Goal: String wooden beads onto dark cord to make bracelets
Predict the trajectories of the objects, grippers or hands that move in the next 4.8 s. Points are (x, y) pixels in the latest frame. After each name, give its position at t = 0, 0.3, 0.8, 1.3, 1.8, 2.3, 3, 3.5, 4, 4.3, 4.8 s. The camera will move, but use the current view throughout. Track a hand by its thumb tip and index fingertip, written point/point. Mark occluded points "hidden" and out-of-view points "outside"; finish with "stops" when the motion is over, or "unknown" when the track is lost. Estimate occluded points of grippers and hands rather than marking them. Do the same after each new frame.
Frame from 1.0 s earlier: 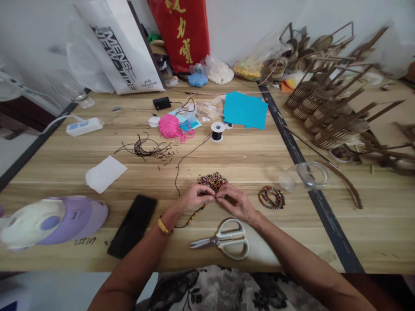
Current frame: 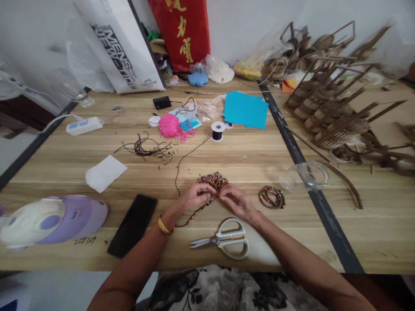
left hand: (214, 198)/(216, 197) (216, 201)/(216, 199) (216, 202)/(215, 201) (215, 198)/(214, 198) (205, 202)/(203, 206) (184, 223)/(182, 227) (193, 201)/(195, 204) (197, 199)/(199, 202) (197, 198)/(200, 201) (198, 198)/(199, 201) (192, 198)/(194, 201)
right hand: (221, 198)/(220, 200) (221, 199)/(219, 200) (219, 200)/(216, 198) (220, 200)/(218, 200) (220, 202)/(217, 203) (220, 200)/(217, 202) (217, 205)/(214, 206) (215, 205)/(213, 207) (213, 207)/(210, 209) (211, 208)/(209, 209) (208, 216)/(207, 219)

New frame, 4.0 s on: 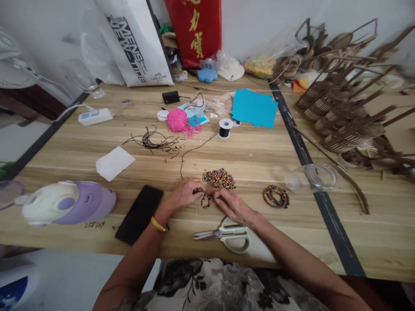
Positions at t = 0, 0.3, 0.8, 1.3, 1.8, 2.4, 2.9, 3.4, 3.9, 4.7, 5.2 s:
dark cord strung with colored wooden beads: (206, 206) (205, 207) (205, 207) (198, 216) (201, 211) (202, 212) (201, 212) (201, 209) stops
left hand: (202, 192)/(204, 195) (202, 192)/(204, 195) (197, 192)/(199, 195) (191, 186)/(193, 186) (213, 199)/(220, 189) (218, 199)/(216, 196) (218, 195)/(214, 196) (215, 192)/(213, 194) (216, 194)/(214, 196) (217, 195)/(217, 196) (217, 194)/(217, 196)
right hand: (217, 201)/(214, 203) (216, 202)/(213, 203) (212, 209)/(211, 212) (214, 208)/(212, 212) (220, 198)/(218, 200) (220, 196)/(218, 198) (222, 195)/(219, 196) (219, 194)/(216, 192) (218, 193)/(216, 193) (220, 193)/(220, 192) (221, 193)/(220, 193)

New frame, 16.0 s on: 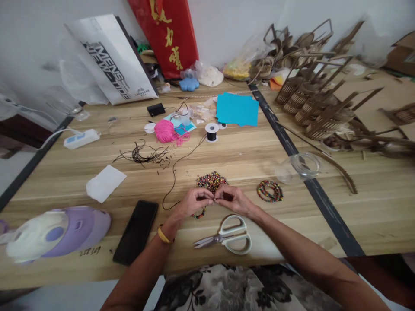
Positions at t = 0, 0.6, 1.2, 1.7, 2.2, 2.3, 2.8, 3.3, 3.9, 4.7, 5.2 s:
right hand: (214, 201)/(216, 202) (217, 202)/(213, 202) (217, 201)/(212, 201) (226, 191)/(223, 194) (222, 194)/(221, 196) (221, 194)/(220, 196) (218, 198)/(216, 198) (216, 199)/(215, 199) stops

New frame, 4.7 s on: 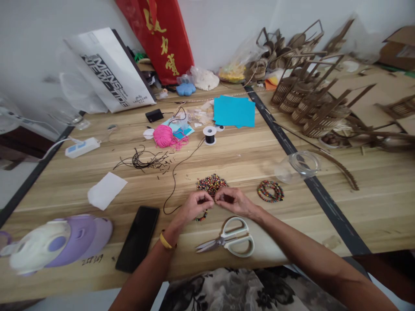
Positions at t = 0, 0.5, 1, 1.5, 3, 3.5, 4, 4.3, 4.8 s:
right hand: (216, 203)/(216, 203) (215, 204)/(216, 204) (215, 204)/(217, 205) (215, 205)/(215, 206) (221, 196)/(221, 198) (234, 179)/(233, 179) (233, 189)/(231, 190) (232, 191)/(229, 192) (225, 196)/(223, 196)

